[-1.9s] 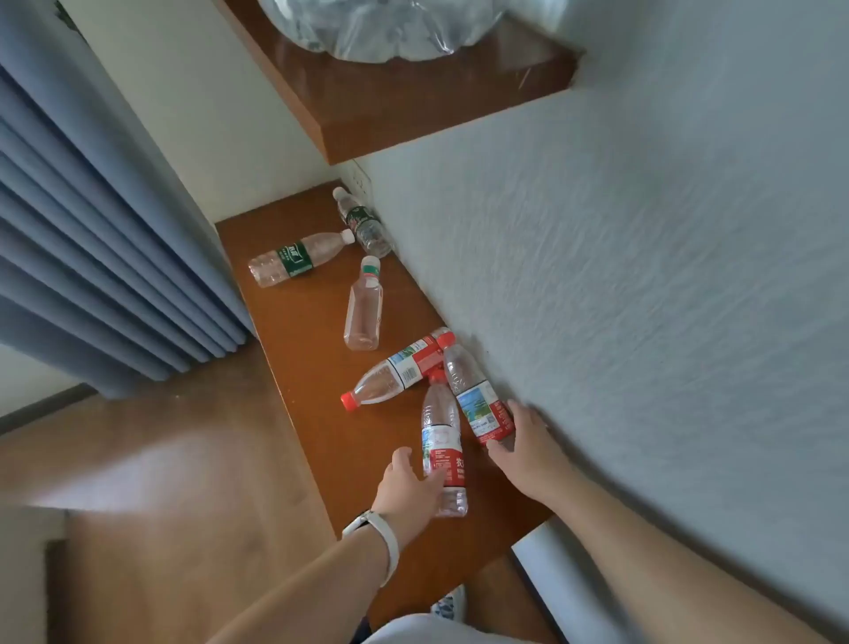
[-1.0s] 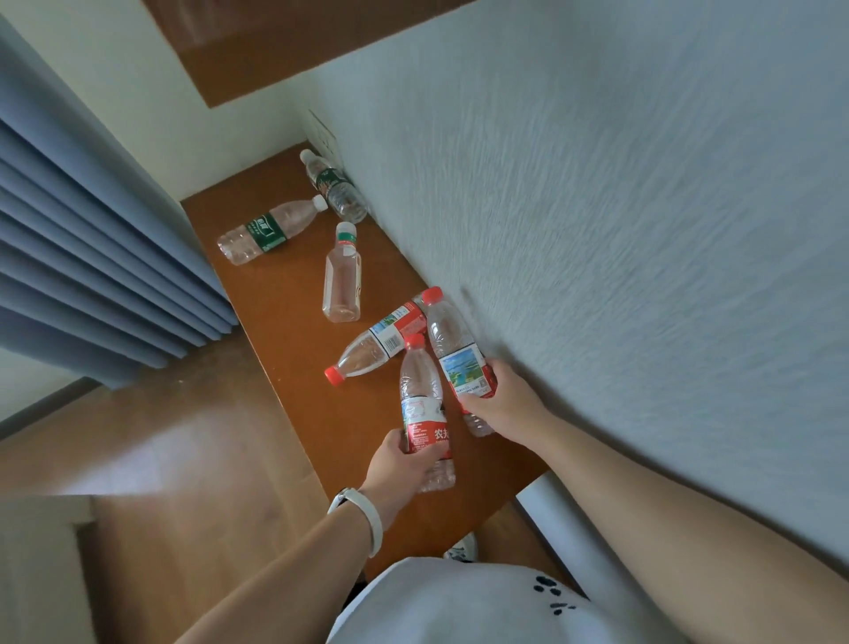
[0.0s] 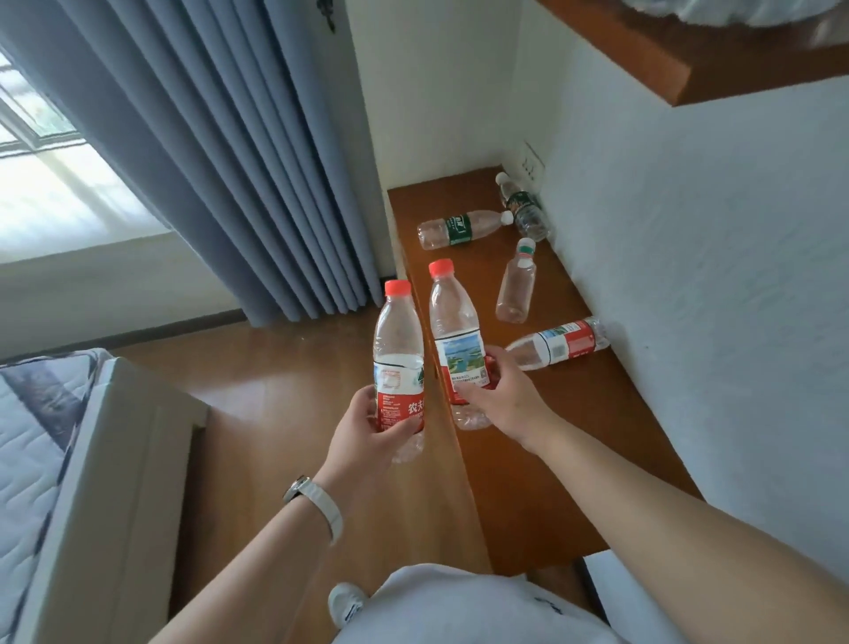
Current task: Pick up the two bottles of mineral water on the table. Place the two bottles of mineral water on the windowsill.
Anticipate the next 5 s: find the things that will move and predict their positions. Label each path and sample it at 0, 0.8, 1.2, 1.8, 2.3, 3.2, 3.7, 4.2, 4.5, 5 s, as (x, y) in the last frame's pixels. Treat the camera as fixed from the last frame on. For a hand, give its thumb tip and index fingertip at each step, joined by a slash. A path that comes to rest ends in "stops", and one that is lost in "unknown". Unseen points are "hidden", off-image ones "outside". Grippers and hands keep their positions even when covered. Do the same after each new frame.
red-capped water bottle: (399, 372) (26, 423) outside (30, 221) outside outside outside outside outside outside
red-capped water bottle: (459, 345) (142, 370) (90, 335) (118, 196) (73, 186) outside outside outside outside outside
left hand: (418, 420)/(391, 391) (60, 462)/(46, 436) (19, 411)/outside (68, 241)/(52, 242) (24, 232)/(4, 234) outside outside outside outside outside
right hand: (451, 379)/(468, 347) (144, 419)/(154, 381) (89, 373)/(106, 342) (121, 222)/(128, 206) (80, 209)/(80, 192) outside outside outside outside outside

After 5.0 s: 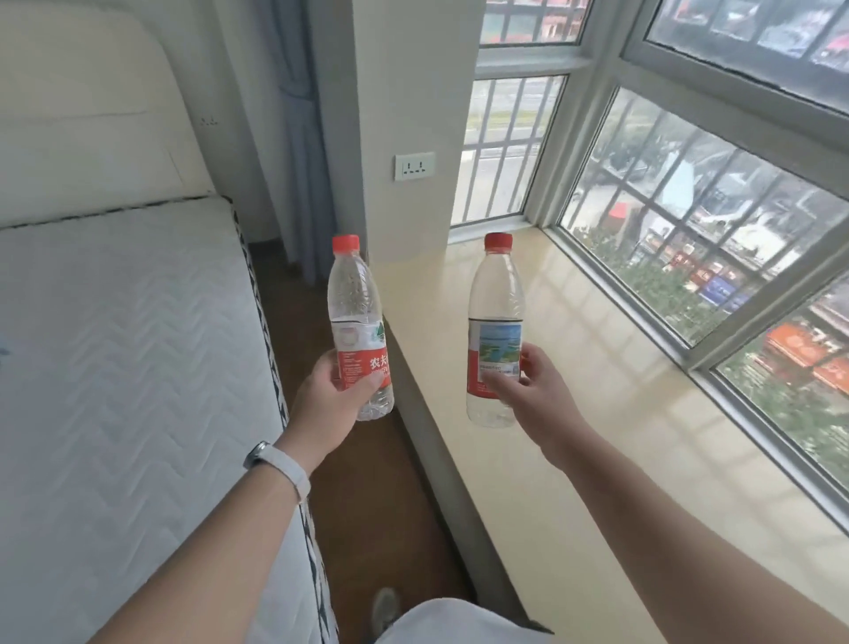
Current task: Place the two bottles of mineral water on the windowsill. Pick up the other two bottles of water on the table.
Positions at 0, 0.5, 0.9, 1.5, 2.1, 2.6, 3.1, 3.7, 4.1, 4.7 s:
red-capped water bottle: (358, 328) (350, 259) (391, 195) (451, 170) (470, 189) (480, 233) (480, 241) stops
red-capped water bottle: (495, 331) (461, 267) (459, 211) (496, 195) (500, 219) (507, 248) (502, 262) stops
left hand: (380, 372)/(365, 356) (364, 300)/(354, 290) (396, 230)/(385, 224) (448, 202)/(442, 198) (465, 218)/(461, 211) (472, 255)/(472, 245) (477, 260)/(478, 250) (470, 263)/(473, 251) (455, 249)/(462, 242) (450, 240)/(462, 238)
right hand: (484, 373)/(495, 351) (453, 301)/(461, 293) (449, 239)/(457, 237) (481, 216)/(488, 223) (479, 241)/(494, 241) (486, 264)/(504, 263) (486, 272)/(505, 274) (484, 281)/(504, 286) (486, 271)/(502, 273) (475, 256)/(495, 261)

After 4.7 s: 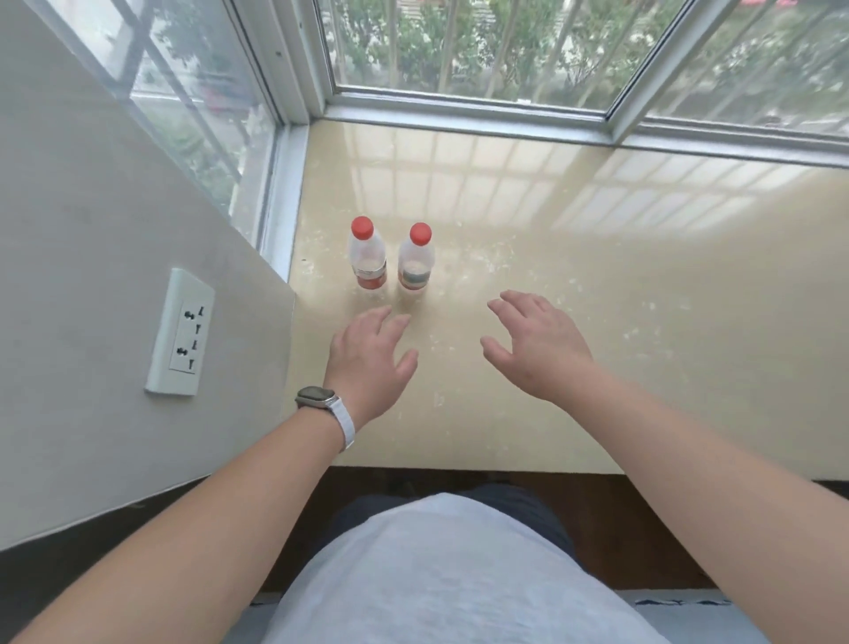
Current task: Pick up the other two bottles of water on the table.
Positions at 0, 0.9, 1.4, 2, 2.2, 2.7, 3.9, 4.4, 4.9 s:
left hand: (412, 350)/(403, 317) (812, 413)/(830, 370) outside outside outside outside outside outside outside
right hand: (486, 336)/(493, 301) outside outside outside outside outside outside outside outside

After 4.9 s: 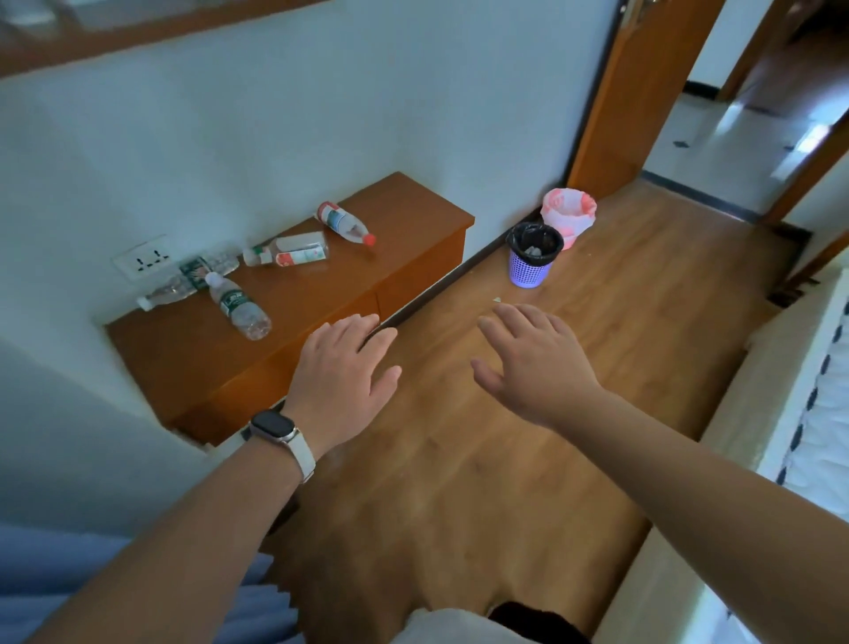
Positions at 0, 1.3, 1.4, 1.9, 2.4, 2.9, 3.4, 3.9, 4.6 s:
square clear bottle with white cap: (289, 250) (289, 250) (289, 250) (289, 250) (289, 250) (292, 248) (300, 249) (292, 245) (262, 253)
red-capped water bottle: (344, 223) (344, 223) (344, 223) (344, 223) (344, 223) (343, 223) (343, 227) (334, 221) (308, 219)
left hand: (397, 368)/(387, 338) (378, 228)/(362, 216) (370, 225)/(355, 213) (335, 217)/(323, 205) (314, 217)/(302, 222) (301, 227)/(280, 261) (309, 232)/(291, 256) (307, 227)/(285, 246) (287, 230)/(250, 258)
right hand: (476, 360)/(483, 327) (433, 201)/(425, 192) (423, 196)/(416, 187) (369, 195)/(366, 185) (347, 205)/(347, 200) (336, 217)/(342, 215) (331, 225)/(337, 220) (326, 221)/(319, 217) (307, 220)/(288, 218)

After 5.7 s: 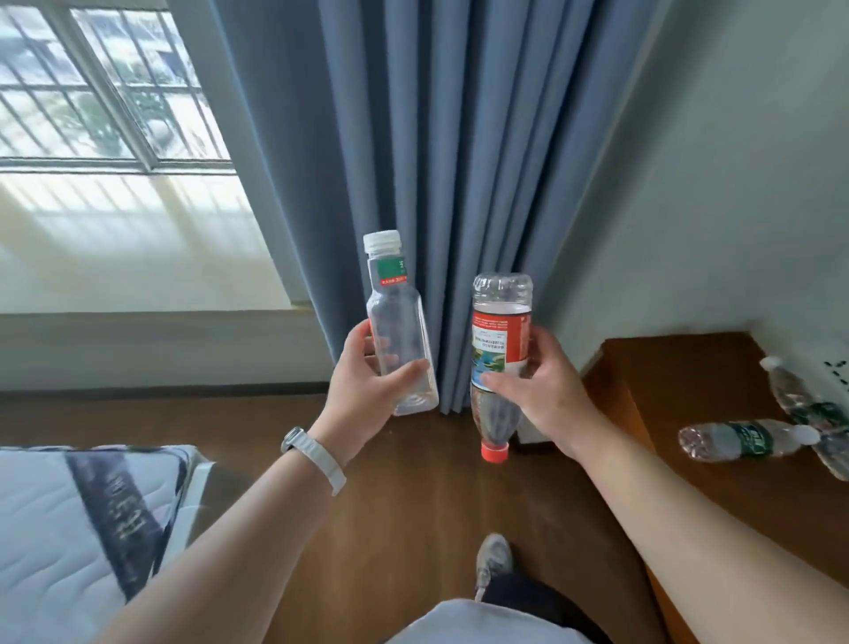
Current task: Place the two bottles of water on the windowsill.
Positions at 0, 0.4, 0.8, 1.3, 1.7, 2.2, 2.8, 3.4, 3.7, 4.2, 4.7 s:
square clear bottle with white cap: (401, 327) (322, 299) (283, 252) (188, 251) (57, 218) outside outside outside outside outside outside
red-capped water bottle: (499, 363) (408, 309) (362, 253) (278, 248) (169, 207) (74, 194) outside outside outside outside outside
left hand: (426, 363)/(394, 323) (352, 323)/(310, 300) (316, 269)/(265, 260) (224, 258)/(175, 267) (91, 223)/(50, 233) outside outside outside outside outside outside
right hand: (480, 378)/(501, 334) (396, 323)/(403, 285) (351, 260)/(349, 227) (268, 256)/(261, 222) (155, 213)/(156, 187) (65, 202)/(57, 173) outside outside outside outside outside

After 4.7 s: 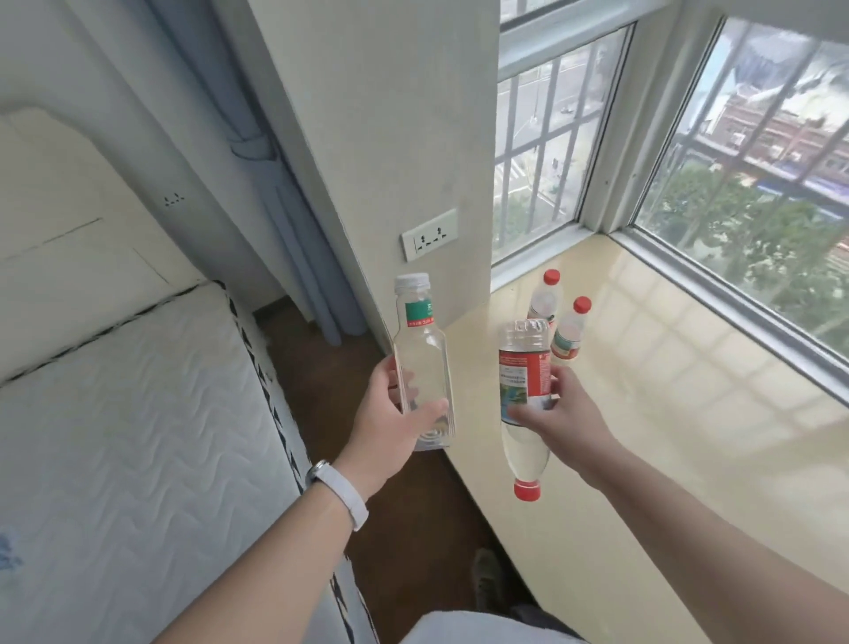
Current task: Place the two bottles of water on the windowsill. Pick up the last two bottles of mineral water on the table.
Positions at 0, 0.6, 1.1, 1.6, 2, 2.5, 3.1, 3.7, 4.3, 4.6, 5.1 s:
square clear bottle with white cap: (423, 365) (528, 307) (582, 320) (613, 364) stops
red-capped water bottle: (525, 405) (619, 381) (641, 423) (633, 447) (629, 444) (626, 446) (626, 445) (639, 442) stops
left hand: (445, 399)/(410, 355) (530, 336)/(522, 311) (578, 358)/(579, 327) (608, 396)/(600, 363) (612, 391)/(597, 363) (612, 394)/(602, 370) (608, 392)/(582, 363) (575, 382)/(584, 361) (601, 434)/(641, 414) (683, 554)/(743, 542) outside
right hand: (507, 412)/(525, 369) (601, 379)/(638, 361) (623, 416)/(667, 414) (620, 437)/(651, 442) (616, 437)/(647, 440) (616, 433)/(647, 445) (615, 433)/(641, 441) (644, 444)/(675, 440) (665, 516)/(720, 510) outside outside

